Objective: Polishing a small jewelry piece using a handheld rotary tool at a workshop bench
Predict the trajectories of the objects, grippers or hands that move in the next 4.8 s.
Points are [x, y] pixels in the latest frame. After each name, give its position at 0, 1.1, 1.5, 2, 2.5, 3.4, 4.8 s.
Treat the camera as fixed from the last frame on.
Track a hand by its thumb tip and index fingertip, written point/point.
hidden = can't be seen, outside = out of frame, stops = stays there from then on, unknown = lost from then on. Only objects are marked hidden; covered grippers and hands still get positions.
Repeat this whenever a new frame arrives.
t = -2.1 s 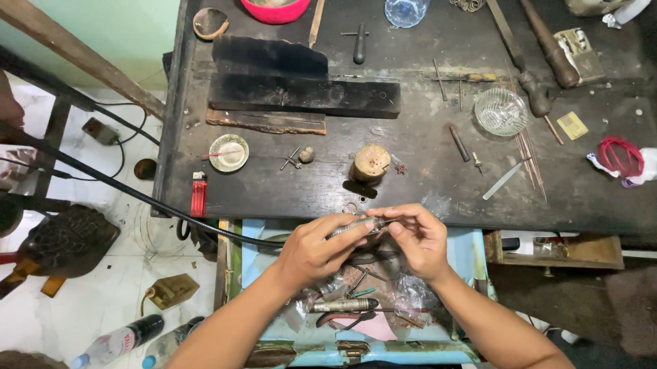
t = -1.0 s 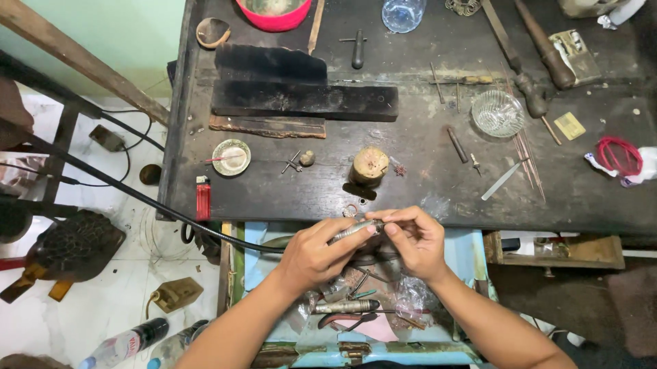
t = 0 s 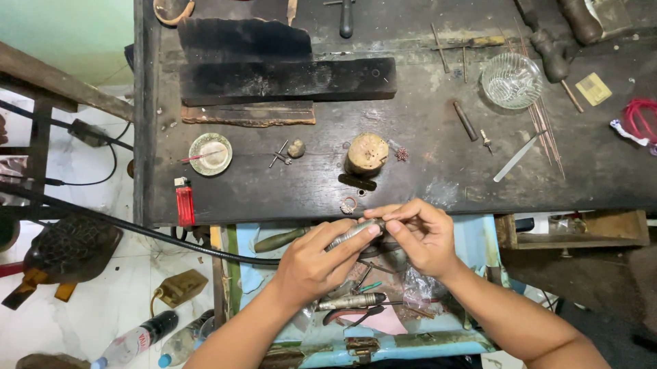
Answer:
silver rotary tool handpiece with flexible shaft: [351, 236] [365, 231] [369, 235] [369, 235] [369, 234] [338, 233] [395, 218]
left hand: [359, 244]/[372, 232] [364, 242]/[373, 220] [366, 245]/[376, 225] [365, 244]/[375, 224] [365, 244]/[374, 224] [355, 234]/[334, 191] [397, 242]/[414, 223]
right hand: [391, 224]/[391, 225] [390, 216]/[385, 213] [388, 217]/[387, 221] [387, 217]/[383, 220] [387, 219]/[383, 217] [360, 221]/[360, 193] [396, 229]/[400, 215]

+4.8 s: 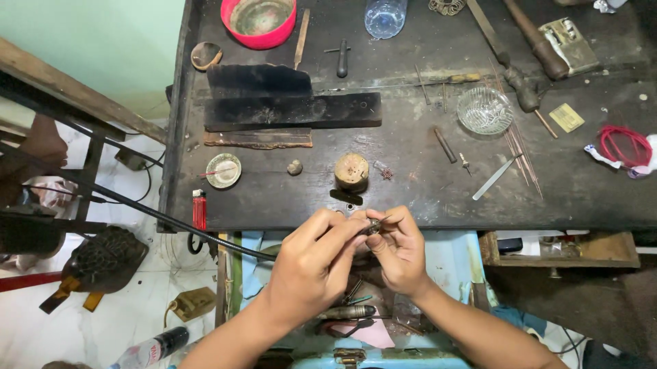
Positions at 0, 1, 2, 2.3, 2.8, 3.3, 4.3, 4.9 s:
silver rotary tool handpiece with flexible shaft: [372, 228] [370, 236] [364, 238] [363, 237] [369, 241] [362, 245] [361, 243] [364, 247]
left hand: [354, 236]/[365, 219] [349, 246]/[366, 229] [351, 249]/[357, 222] [353, 247]/[359, 223] [348, 251]/[362, 233] [342, 248]/[350, 231] [348, 259]/[355, 240] [341, 263]/[358, 246]
right hand: [372, 237]/[377, 225] [367, 243]/[364, 218] [365, 248]/[379, 242] [364, 247]/[377, 243] [365, 246]/[361, 233] [364, 256]/[374, 245] [364, 255]/[380, 251] [361, 255]/[354, 243]

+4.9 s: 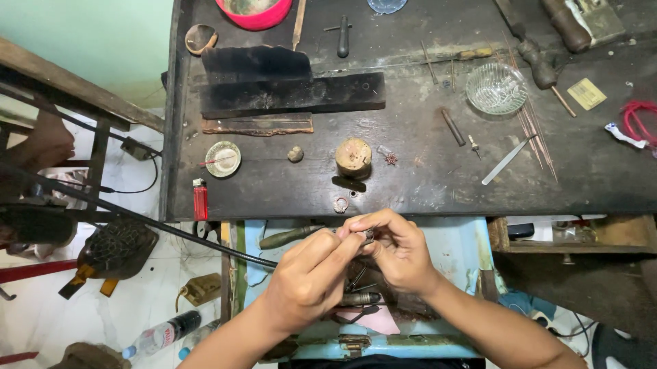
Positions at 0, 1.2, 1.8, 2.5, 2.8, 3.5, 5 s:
silver rotary tool handpiece with flexible shaft: [366, 236] [362, 244] [360, 241] [363, 244] [362, 241] [361, 244] [239, 209]
left hand: [342, 253]/[359, 235] [326, 256]/[347, 239] [337, 250]/[346, 238] [327, 256]/[346, 240] [326, 244]/[338, 232] [331, 257]/[344, 242] [255, 201]/[258, 188]
right hand: [364, 244]/[356, 231] [361, 252]/[357, 234] [363, 250]/[384, 243] [358, 252]/[354, 237] [362, 254]/[366, 234] [360, 256]/[373, 244] [306, 219]/[304, 195]

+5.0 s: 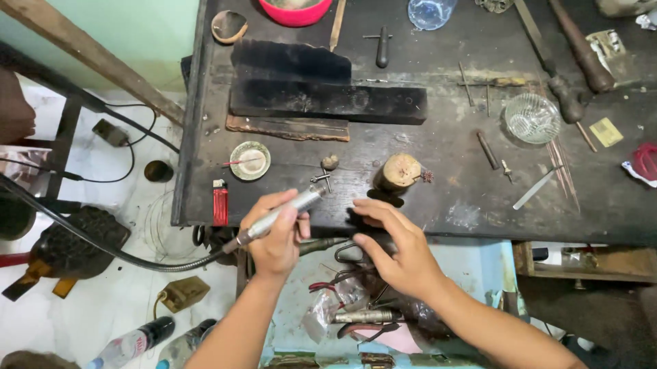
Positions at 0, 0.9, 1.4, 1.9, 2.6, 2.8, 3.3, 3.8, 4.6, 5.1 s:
silver rotary tool handpiece with flexible shaft: [277, 216] [327, 227] [346, 232] [344, 234] [345, 234] [345, 234] [330, 231] [285, 225] [306, 208] [310, 210]
small grey-brown stone lump: [330, 162] [412, 212] [406, 213] [404, 215] [405, 215] [404, 215] [408, 213] [406, 213] [457, 134] [452, 140]
left hand: [295, 209]/[298, 195] [347, 227]/[346, 210] [368, 234]/[369, 215] [369, 236]/[369, 218] [368, 234]/[369, 217] [370, 234]/[370, 218] [349, 235]/[352, 217] [278, 230]/[295, 209] [319, 207]/[323, 191] [326, 207]/[328, 191]
right hand: [358, 233]/[356, 208] [408, 219]/[415, 200] [404, 220]/[415, 202] [398, 220]/[412, 205] [398, 217]/[414, 205] [397, 218]/[413, 205] [402, 218]/[417, 203] [403, 221]/[417, 201] [456, 143]/[464, 125] [385, 228]/[386, 217]

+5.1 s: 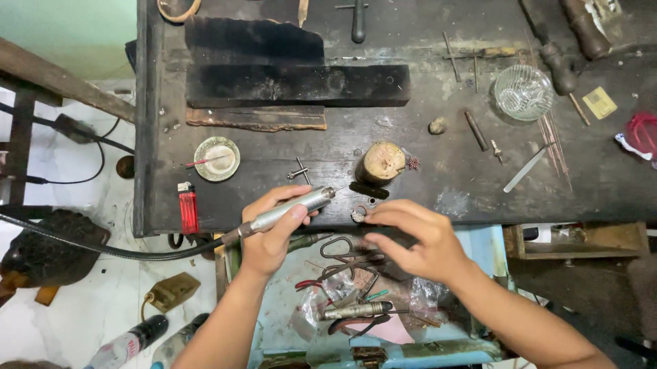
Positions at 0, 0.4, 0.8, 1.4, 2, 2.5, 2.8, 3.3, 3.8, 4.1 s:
silver rotary tool handpiece with flexible shaft: [285, 212] [283, 217] [294, 190] [342, 188] stops
silver ring with flower-shaped head: [358, 214] [400, 190] [397, 136] [395, 152] stops
left hand: [302, 209]/[304, 189] [309, 211]/[305, 195] [340, 178]/[318, 172] [377, 176]/[371, 152] [378, 179]/[371, 162] stops
right hand: [369, 227]/[369, 215] [398, 197]/[402, 182] [403, 141]/[406, 121] [399, 154]/[400, 139] [396, 157]/[400, 145] stops

